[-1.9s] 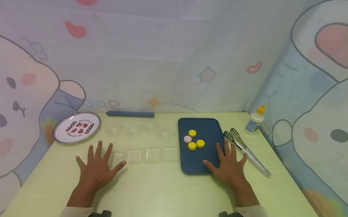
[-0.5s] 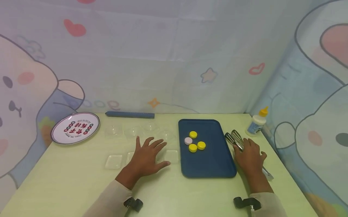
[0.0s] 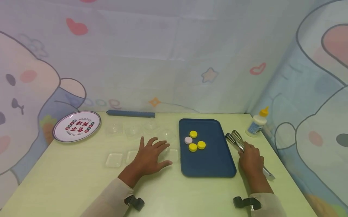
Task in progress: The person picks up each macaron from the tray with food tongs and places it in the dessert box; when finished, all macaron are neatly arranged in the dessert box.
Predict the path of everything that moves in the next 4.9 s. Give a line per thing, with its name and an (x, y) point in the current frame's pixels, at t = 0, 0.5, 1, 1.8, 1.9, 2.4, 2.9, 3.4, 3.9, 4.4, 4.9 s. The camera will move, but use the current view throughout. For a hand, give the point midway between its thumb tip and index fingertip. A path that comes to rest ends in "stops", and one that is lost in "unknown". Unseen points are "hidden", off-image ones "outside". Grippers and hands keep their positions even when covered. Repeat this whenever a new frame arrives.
metal food tongs: (250, 154) (251, 153) (245, 151) (235, 152) (233, 153) (229, 154) (228, 155) (229, 155) (227, 153) (218, 153) (206, 153)
yellow macaron: (201, 145) (201, 145) (201, 145) (201, 145) (201, 145) (201, 145) (201, 145) (201, 144) (201, 140) (190, 143) (177, 147)
right hand: (236, 145) (238, 143) (232, 139) (219, 145) (218, 145) (214, 147) (213, 148) (214, 148) (214, 146) (204, 147) (192, 149)

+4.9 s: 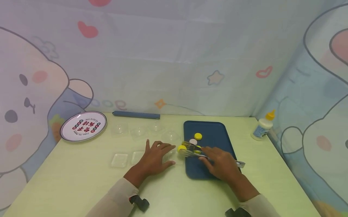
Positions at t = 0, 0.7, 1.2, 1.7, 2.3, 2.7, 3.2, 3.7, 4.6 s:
metal food tongs: (211, 156) (208, 157) (206, 156) (206, 155) (210, 155) (218, 155) (224, 156) (226, 157) (226, 159)
yellow macaron: (182, 149) (178, 153) (177, 154) (177, 157) stops
right hand: (197, 150) (193, 153) (191, 153) (190, 153) (195, 151) (202, 150) (209, 149) (211, 150) (211, 152)

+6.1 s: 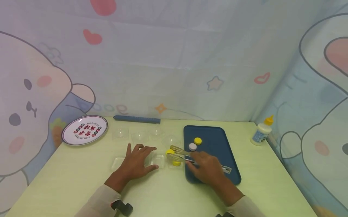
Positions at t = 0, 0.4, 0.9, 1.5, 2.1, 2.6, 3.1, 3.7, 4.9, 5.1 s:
metal food tongs: (199, 161) (190, 161) (185, 160) (183, 158) (186, 157) (205, 156) (210, 154) (218, 153) stops
yellow macaron: (170, 154) (161, 156) (157, 157) (158, 160) stops
left hand: (157, 154) (157, 154) (157, 153) (157, 153) (155, 152) (143, 154) stops
right hand: (185, 156) (177, 157) (173, 158) (171, 156) (173, 153) (191, 150) (199, 146) (208, 144) (206, 146) (204, 144)

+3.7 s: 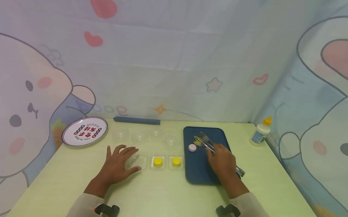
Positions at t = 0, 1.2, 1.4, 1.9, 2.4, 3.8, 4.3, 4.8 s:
metal food tongs: (217, 154) (217, 154) (215, 153) (207, 153) (194, 156) (169, 161) (166, 160) (164, 159)
yellow macaron: (198, 142) (196, 139) (193, 138) (182, 140) (166, 146) (142, 156) (139, 159) (140, 160)
right hand: (207, 145) (206, 146) (204, 145) (195, 146) (181, 151) (159, 157) (156, 159) (155, 158)

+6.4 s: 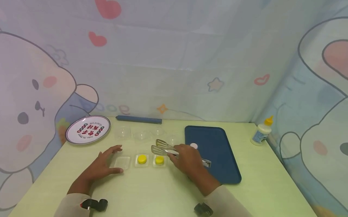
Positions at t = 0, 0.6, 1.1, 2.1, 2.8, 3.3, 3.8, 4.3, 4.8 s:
metal food tongs: (181, 154) (199, 154) (213, 155) (218, 157) (218, 157) (211, 155) (198, 153) (184, 155) (170, 156)
pale pink macaron: (194, 146) (194, 146) (194, 146) (194, 146) (193, 145) (186, 143) (172, 143) (158, 148) (142, 151)
right hand: (170, 149) (186, 147) (200, 148) (205, 150) (205, 150) (198, 148) (186, 147) (173, 150) (160, 153)

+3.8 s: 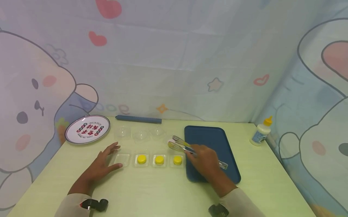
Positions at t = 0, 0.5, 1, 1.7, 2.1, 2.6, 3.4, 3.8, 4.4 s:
metal food tongs: (197, 153) (184, 155) (169, 156) (153, 154) (146, 154) (144, 154) (142, 154) (149, 154) (172, 153)
pale pink macaron: (171, 143) (158, 148) (142, 151) (126, 152) (120, 154) (119, 156) stops
right hand: (185, 147) (173, 150) (160, 153) (146, 152) (139, 153) (137, 155) (136, 154) (142, 153) (163, 149)

